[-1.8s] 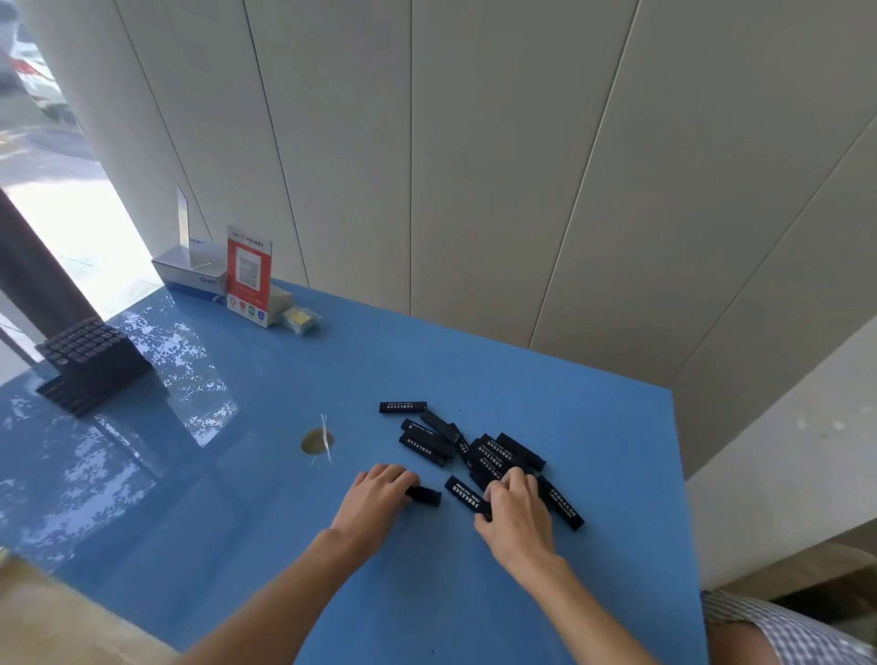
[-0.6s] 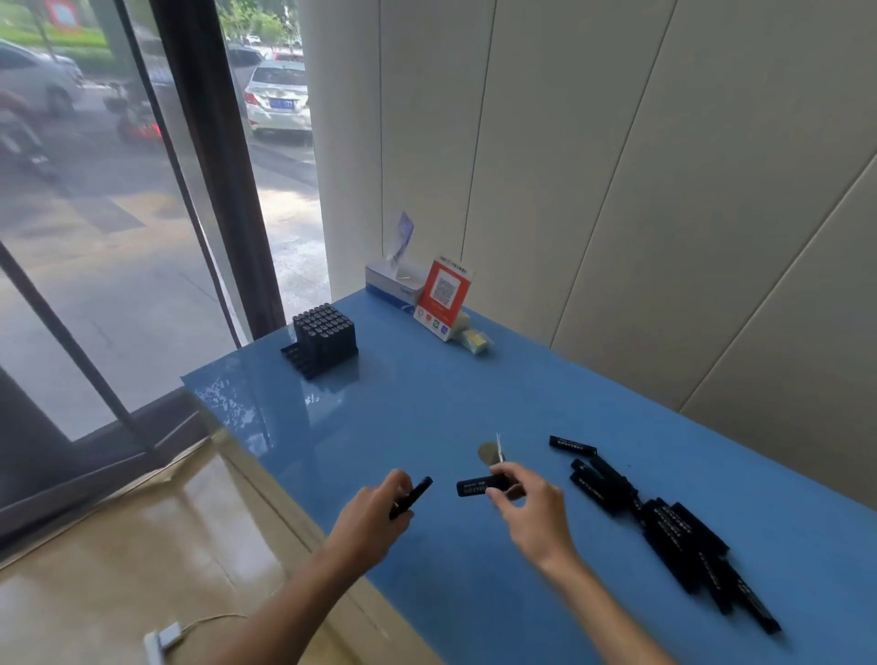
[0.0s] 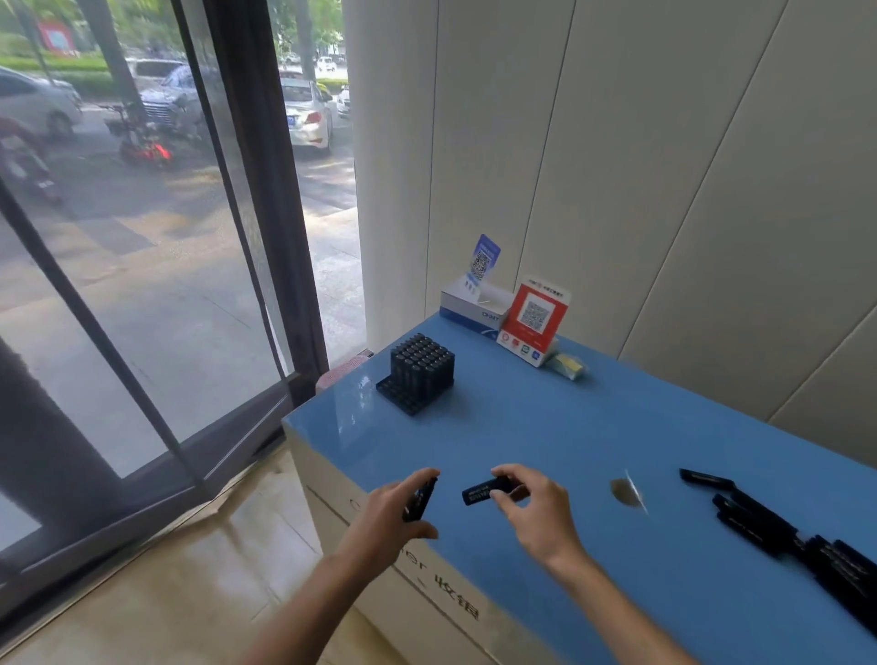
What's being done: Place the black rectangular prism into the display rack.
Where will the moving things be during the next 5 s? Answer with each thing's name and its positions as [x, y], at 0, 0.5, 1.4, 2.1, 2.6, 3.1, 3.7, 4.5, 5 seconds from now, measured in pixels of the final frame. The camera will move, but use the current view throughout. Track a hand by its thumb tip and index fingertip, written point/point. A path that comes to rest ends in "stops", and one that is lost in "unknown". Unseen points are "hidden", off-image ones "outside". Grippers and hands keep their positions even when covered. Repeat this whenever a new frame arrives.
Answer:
black rectangular lighter: [421, 498] [386, 399] [369, 359] [388, 358] [391, 363] hidden hidden hidden hidden
black rectangular lighter: [488, 490] [441, 401] [427, 384] [427, 381] [426, 381] hidden hidden hidden hidden
left hand: [442, 528]/[439, 467] [398, 403]/[403, 371] [369, 361]/[386, 337] [383, 365]/[394, 346] [381, 370]/[395, 355] [393, 374]/[401, 351] [483, 480]/[498, 453] [716, 564]/[725, 540] [765, 541]/[776, 520]
right hand: [493, 494]/[490, 474] [443, 394]/[442, 376] [422, 385]/[421, 375] [423, 381]/[424, 373] [423, 382]/[424, 373] [432, 389]/[447, 370] [589, 517]/[618, 493] outside outside

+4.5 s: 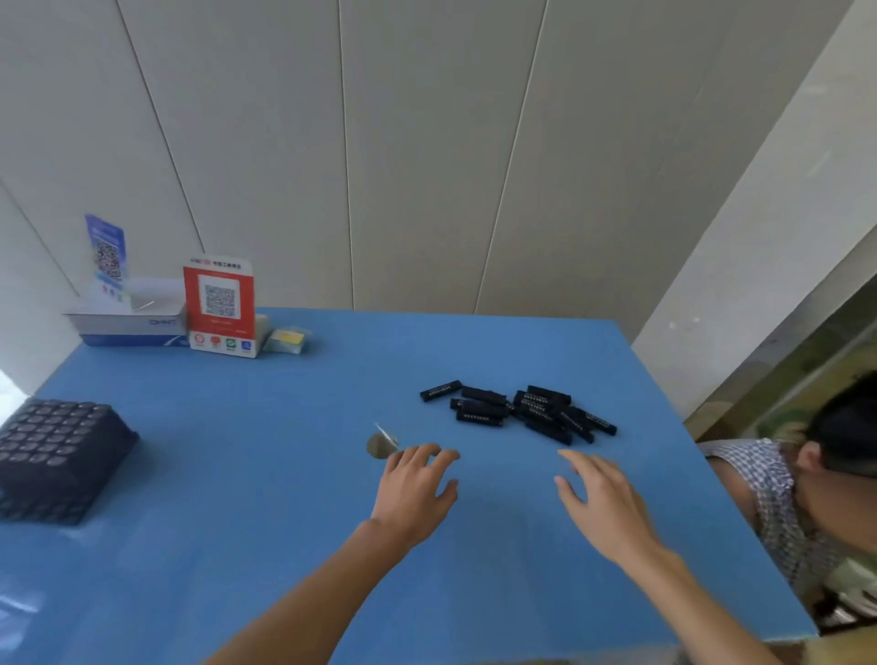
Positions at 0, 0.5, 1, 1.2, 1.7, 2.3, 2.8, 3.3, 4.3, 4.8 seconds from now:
black rectangular lighter: [480, 418] [480, 418] [483, 425] [484, 426] [504, 430] [467, 437] [241, 590] [12, 608] outside outside
black rectangular lighter: hidden [574, 417] [578, 423] [583, 425] [579, 403] [540, 402] [344, 511] [130, 533] [24, 466] [7, 477]
left hand: [455, 477]/[456, 449] [484, 425]/[486, 402] [485, 447]/[488, 411] [489, 436]/[485, 415] [514, 434]/[507, 415] [470, 452]/[476, 400] [232, 608]/[236, 550] [10, 622]/outside outside outside
right hand: [561, 473]/[564, 445] [587, 429]/[584, 413] [586, 431]/[578, 414] [590, 433]/[584, 418] [583, 410]/[573, 402] [544, 404]/[540, 383] [351, 508]/[333, 467] [137, 527]/[114, 500] [11, 476]/[7, 458] [4, 489]/outside

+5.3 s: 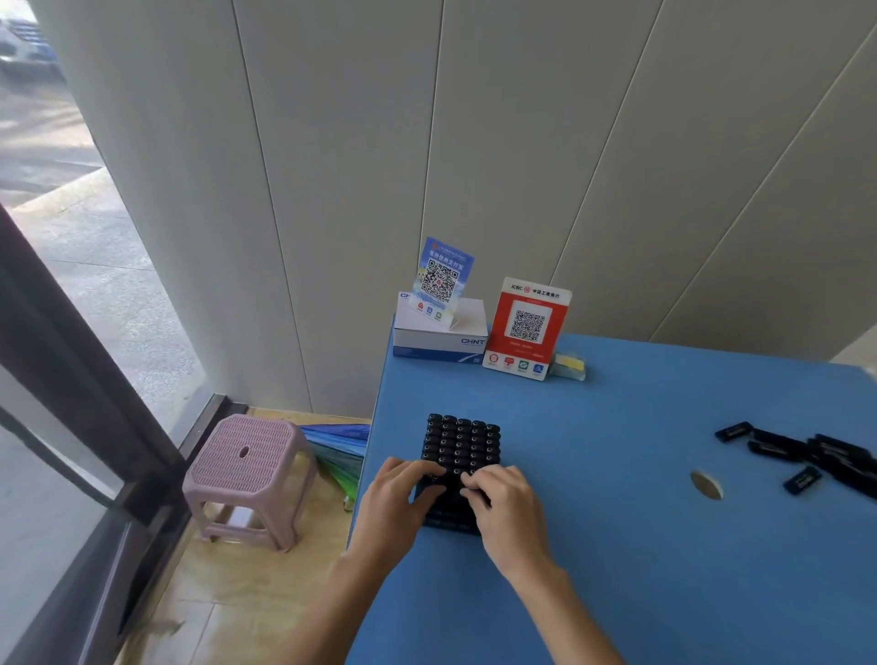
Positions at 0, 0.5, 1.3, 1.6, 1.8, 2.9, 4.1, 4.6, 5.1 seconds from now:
black rectangular lighter: [803, 480] [803, 480] [803, 480] [803, 480] [803, 480] [803, 480] [815, 484] [851, 498] outside
left hand: [441, 493]/[442, 471] [444, 490]/[446, 471] [439, 489]/[442, 479] [449, 487]/[447, 468] [479, 494]/[476, 468] [847, 585]/[820, 547] [825, 488]/[813, 471] [869, 507]/[851, 479] outside
right hand: [465, 497]/[463, 488] [460, 498]/[461, 492] [460, 505]/[458, 488] [480, 493]/[487, 468] [541, 498]/[552, 466] outside outside outside outside

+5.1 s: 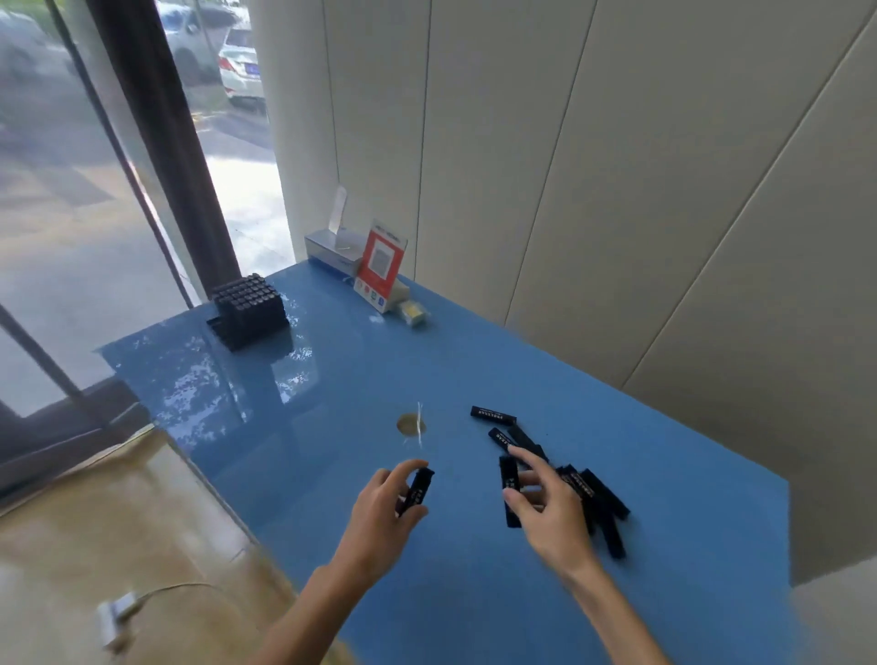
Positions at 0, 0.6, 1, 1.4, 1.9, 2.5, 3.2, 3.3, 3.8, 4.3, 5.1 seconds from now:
black rectangular lighter: [415, 491] [157, 457] [130, 404] [164, 330] [194, 308] [205, 293] [220, 306] [223, 308] hidden hidden hidden
black rectangular lighter: [510, 491] [220, 446] [192, 394] [209, 331] [235, 319] [240, 320] [244, 319] [244, 320] [245, 320] [242, 319] hidden
left hand: [423, 506]/[431, 467] [172, 470]/[160, 426] [137, 411]/[134, 373] [170, 335]/[166, 306] [195, 313]/[192, 289] [208, 304]/[201, 281] [221, 313]/[220, 297] [222, 316]/[222, 299] [224, 307]/[228, 298] [225, 302]/[234, 303] [234, 342]/[250, 325]
right hand: [504, 488]/[505, 448] [213, 448]/[207, 414] [184, 395]/[186, 363] [203, 334]/[203, 306] [229, 321]/[228, 305] [230, 321]/[228, 306] [233, 318]/[239, 307] [233, 321]/[240, 308] [234, 323]/[240, 308] [232, 321]/[237, 307] [266, 358]/[290, 344]

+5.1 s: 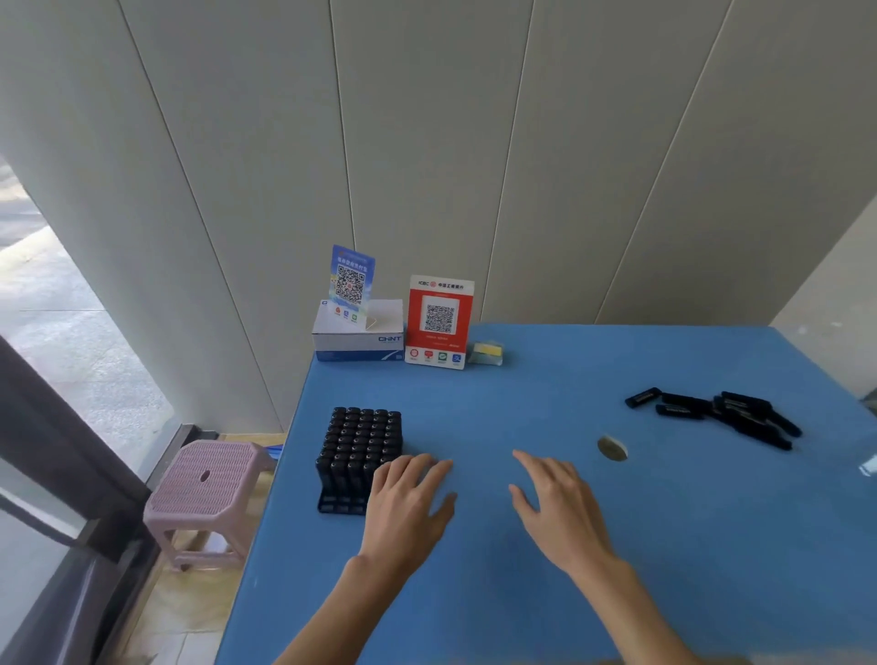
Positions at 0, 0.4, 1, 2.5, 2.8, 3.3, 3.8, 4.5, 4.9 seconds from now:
black rectangular lighter: [680, 411] [680, 411] [680, 411] [706, 437] [728, 445] [727, 470] [683, 555] [481, 536] [375, 504]
black rectangular lighter: [782, 422] [782, 422] [782, 422] [777, 424] [784, 422] [786, 429] [745, 525] [538, 501] [445, 472]
left hand: [453, 500]/[449, 468] [621, 573]/[604, 538] [694, 479]/[677, 454] [718, 448]/[712, 425] [751, 457]/[738, 424] [757, 482]/[744, 437] [723, 575]/[723, 527] [497, 547]/[492, 497] [389, 510]/[374, 469]
right hand: [512, 488]/[517, 454] [718, 554]/[710, 514] [793, 470]/[778, 442] [784, 429]/[765, 414] [799, 420]/[790, 415] [799, 425]/[802, 411] [750, 510]/[739, 491] [538, 483]/[526, 466] [445, 468]/[440, 452]

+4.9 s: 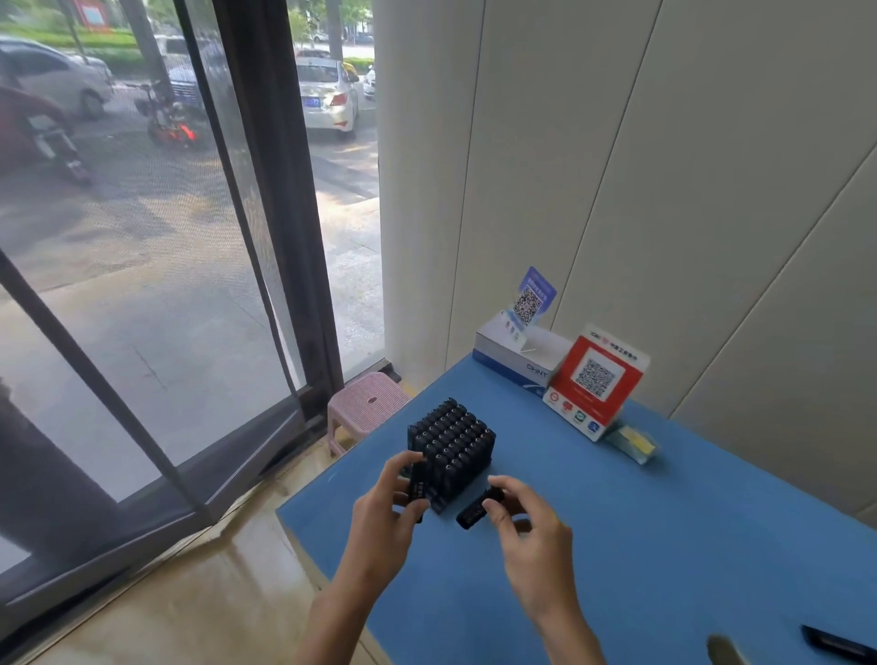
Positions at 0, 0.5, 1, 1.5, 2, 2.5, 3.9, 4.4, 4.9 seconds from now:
black rectangular lighter: [418, 490] [388, 420] [384, 424] [387, 424] [391, 430] hidden hidden hidden hidden
black rectangular lighter: [481, 507] [432, 451] [414, 459] [405, 447] [404, 445] hidden hidden hidden hidden
left hand: [424, 501]/[426, 458] [398, 441]/[400, 415] [395, 445]/[396, 428] [393, 439]/[402, 424] [396, 443]/[408, 432] [403, 448]/[412, 420] outside outside outside
right hand: [484, 505]/[484, 485] [432, 468]/[434, 450] [418, 473]/[422, 457] [412, 465]/[415, 447] [411, 468]/[417, 447] [420, 465]/[437, 439] outside outside outside

